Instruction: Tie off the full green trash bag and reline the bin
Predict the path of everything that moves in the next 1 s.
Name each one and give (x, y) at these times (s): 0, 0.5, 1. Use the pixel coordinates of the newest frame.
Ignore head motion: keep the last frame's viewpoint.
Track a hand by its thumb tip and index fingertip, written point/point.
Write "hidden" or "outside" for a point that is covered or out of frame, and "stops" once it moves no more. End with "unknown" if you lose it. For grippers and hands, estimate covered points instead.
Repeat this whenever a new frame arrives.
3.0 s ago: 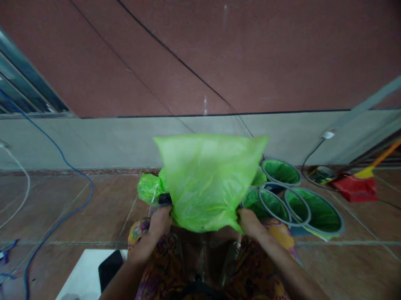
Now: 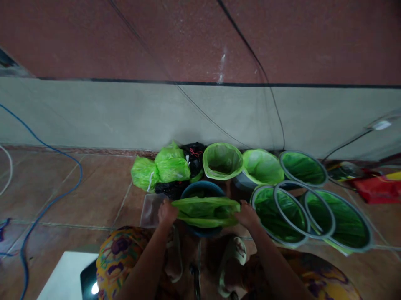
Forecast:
left hand: (172, 207)/(169, 201) (194, 202)/(195, 195) (192, 191)/(195, 190)

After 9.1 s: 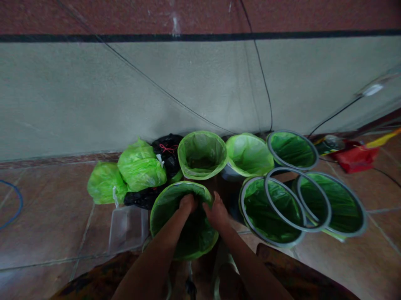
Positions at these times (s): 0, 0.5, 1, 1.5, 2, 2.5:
gray plastic bin rim ring: (298, 200) (298, 200) (298, 200) (301, 201) (197, 234) (182, 219)
left hand: (198, 201)/(196, 204) (181, 186)/(179, 184) (177, 190)/(174, 188) (168, 195)/(166, 183) (150, 199)/(161, 200) unknown
right hand: (205, 203)/(215, 192) (197, 186)/(197, 188) (198, 191)/(200, 191) (279, 209)/(271, 207) (202, 278)/(194, 271) (217, 216)/(220, 208)

